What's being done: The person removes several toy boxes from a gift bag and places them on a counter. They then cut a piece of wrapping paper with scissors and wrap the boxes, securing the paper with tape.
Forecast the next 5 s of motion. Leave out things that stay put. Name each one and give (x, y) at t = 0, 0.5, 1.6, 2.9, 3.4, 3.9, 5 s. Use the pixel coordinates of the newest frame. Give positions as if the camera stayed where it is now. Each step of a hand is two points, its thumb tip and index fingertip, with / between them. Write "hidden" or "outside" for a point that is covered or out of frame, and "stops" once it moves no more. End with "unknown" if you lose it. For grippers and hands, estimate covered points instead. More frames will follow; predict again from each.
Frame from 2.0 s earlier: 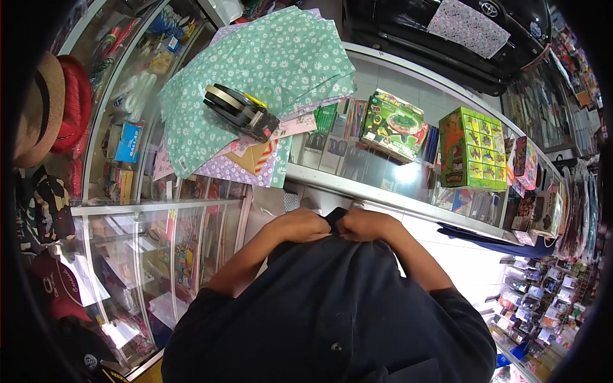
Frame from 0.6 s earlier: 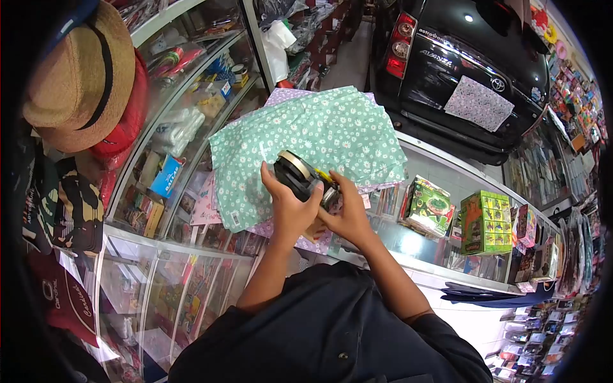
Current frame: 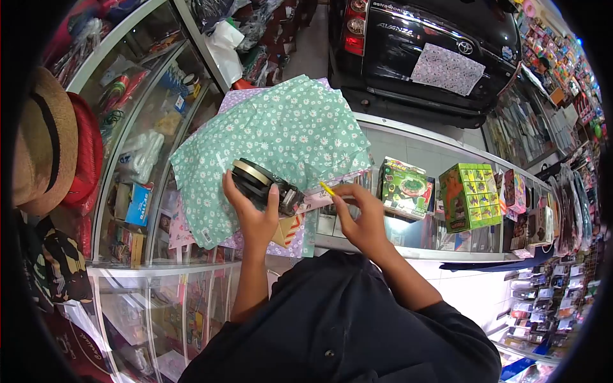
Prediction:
black tape dispenser: (266, 188) (266, 186) (270, 186) (268, 186) (275, 195) (244, 149) (260, 174)
yellow-handled scissors: (327, 190) (342, 210) (346, 219) stops
green floral wrapping sheet with white back: (299, 123) (299, 123) (278, 124) (308, 24) (335, 142) (345, 169) (425, 96)
left hand: (273, 190)/(230, 170) (299, 205)/(283, 182) (302, 207)/(289, 184) (296, 210)/(288, 186) (279, 212)/(274, 176) (270, 220)/(255, 173) (244, 198)/(209, 170)
right hand: (333, 199)/(335, 193) (356, 234)/(355, 228) (252, 116)/(251, 101) (360, 49)/(377, 38) (386, 201)/(386, 199) (415, 230)/(409, 210) (462, 210)/(469, 192)

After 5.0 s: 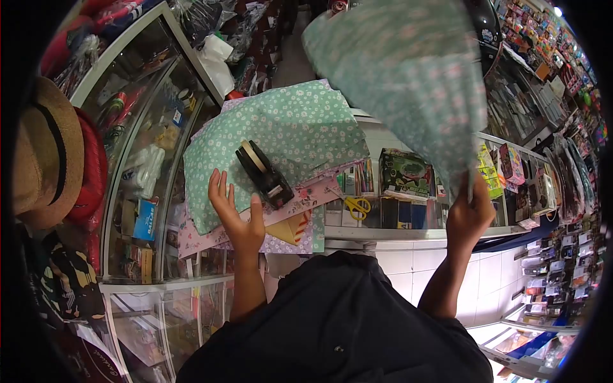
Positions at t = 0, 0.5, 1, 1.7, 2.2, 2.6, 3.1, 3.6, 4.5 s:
green floral wrapping sheet with white back: (412, 81) (463, 129) (383, 166) (377, 146) (390, 154) (380, 167) (387, 170) stops
small green spinning-top toy box: (406, 174) hidden hidden (412, 175) (488, 180) (415, 158) (414, 165) stops
large lime-green dinosaur toy box: (488, 172) (488, 172) (488, 172) (488, 172) (488, 172) (488, 172) (489, 163) (485, 166) (472, 176)
left hand: (253, 195)/(217, 171) (276, 207)/(240, 174) (402, 283)/(391, 188) (389, 237)/(387, 175) (439, 220)/(421, 174) (427, 233)/(427, 209) (411, 219)/(411, 175) (415, 221)/(416, 173) (288, 211)/(246, 167)
right hand: (463, 181)/(466, 162) (505, 172)/(507, 162) (437, 238)/(417, 197) (410, 201)/(420, 162) (490, 206)/(500, 175) (406, 182)/(430, 152) (462, 194)/(471, 169) (460, 189)/(471, 168) (317, 174)/(306, 158)

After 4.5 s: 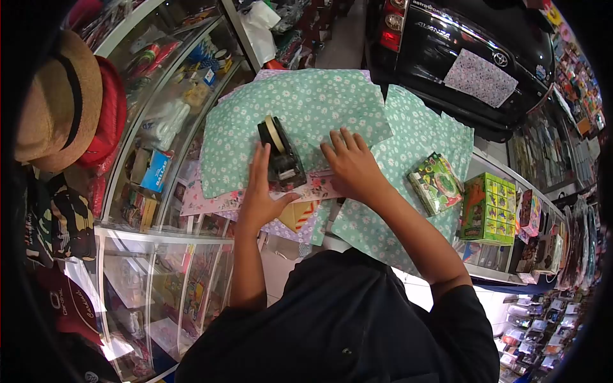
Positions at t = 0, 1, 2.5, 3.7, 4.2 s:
black tape dispenser: (282, 153) (264, 153) stops
yellow-handled scissors: hidden hidden (338, 213) (459, 215) (457, 211)
small green spinning-top toy box: (436, 184) (436, 184) (435, 182) (505, 201) (511, 202)
left hand: (297, 196)/(265, 143) (268, 191)/(246, 140) (335, 223)/(337, 205) (449, 223)/(456, 208) (447, 222)/(454, 208)
right hand: (336, 167)/(328, 148) (301, 191)/(297, 168) (428, 204)/(452, 181) (487, 225)/(517, 207) (498, 229)/(521, 211)

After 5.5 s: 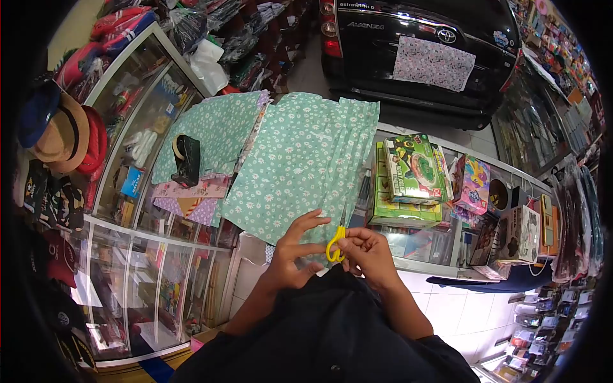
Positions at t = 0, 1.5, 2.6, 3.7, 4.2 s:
yellow-handled scissors: (336, 245) (226, 139) stops
green floral wrapping sheet with white back: (306, 172) (306, 169) (337, 143) (323, 205) (310, 207)
left hand: (330, 268)/(331, 249) (230, 144)/(222, 135) (212, 156)/(220, 134) (307, 273)/(332, 231) (326, 261)/(336, 225)
right hand: (339, 241)/(333, 239) (295, 233)/(299, 214) (360, 221)/(375, 203) (370, 259)/(399, 216) (398, 199)/(452, 175)

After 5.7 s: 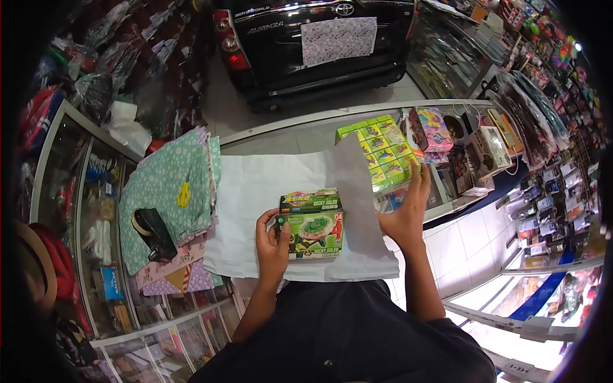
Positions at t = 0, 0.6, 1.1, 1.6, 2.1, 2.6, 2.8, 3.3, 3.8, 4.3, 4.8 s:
small green spinning-top toy box: (311, 225) (311, 226) (320, 218) (334, 204) (353, 195) (452, 192) (471, 189) (471, 172) stops
large lime-green dinosaur toy box: (379, 156) (388, 150) (460, 110) (445, 111) stops
white toy tank box: (488, 151) (488, 151) (488, 151) (488, 151) (488, 151) (488, 151) (488, 151) (488, 151) (488, 151) (496, 148) (512, 186)
left hand: (288, 225)/(277, 210) (288, 224)/(281, 211) (306, 226)/(288, 204) (320, 211)/(296, 193) (333, 203)/(310, 184) (362, 212)/(356, 188) (370, 218)/(364, 193) (380, 227)/(376, 197) (379, 227)/(375, 196) (378, 226)/(373, 197) (352, 228)/(351, 198)
right hand: (370, 201)/(419, 161) (380, 193)/(419, 156) (452, 139)/(494, 123) (430, 136)/(472, 120) (436, 165)/(486, 144) (429, 226)/(462, 197) (443, 217)/(477, 213) (439, 202)/(471, 194) (466, 202)/(488, 199) (489, 163)/(521, 164) (516, 223)/(542, 196)

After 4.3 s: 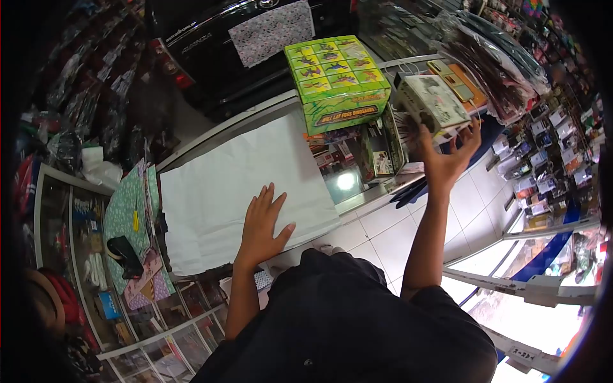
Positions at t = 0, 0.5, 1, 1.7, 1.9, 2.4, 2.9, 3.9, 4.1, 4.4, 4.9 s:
small green spinning-top toy box: (379, 146) (379, 146) (379, 146) (393, 146) stops
white toy tank box: (433, 105) (428, 160) (260, 187) (262, 192) (263, 190) (261, 193) (254, 192) (216, 195) stops
left hand: (291, 225)/(282, 194) (258, 232)/(251, 202) (246, 233)/(211, 197) (259, 220)/(244, 189) (258, 220)/(244, 190) (249, 219)/(244, 190) (234, 222)/(211, 191) (226, 234)/(194, 203) (223, 231)/(195, 203) stops
right hand: (422, 127)/(474, 119) (424, 224)/(497, 164) (280, 213)/(282, 165) (375, 178)/(407, 172) (379, 178)/(403, 168) (370, 203)/(398, 195) (273, 217)/(270, 169) (229, 222)/(227, 193) (233, 224)/(229, 191) (234, 221)/(242, 181) (231, 224)/(232, 187)

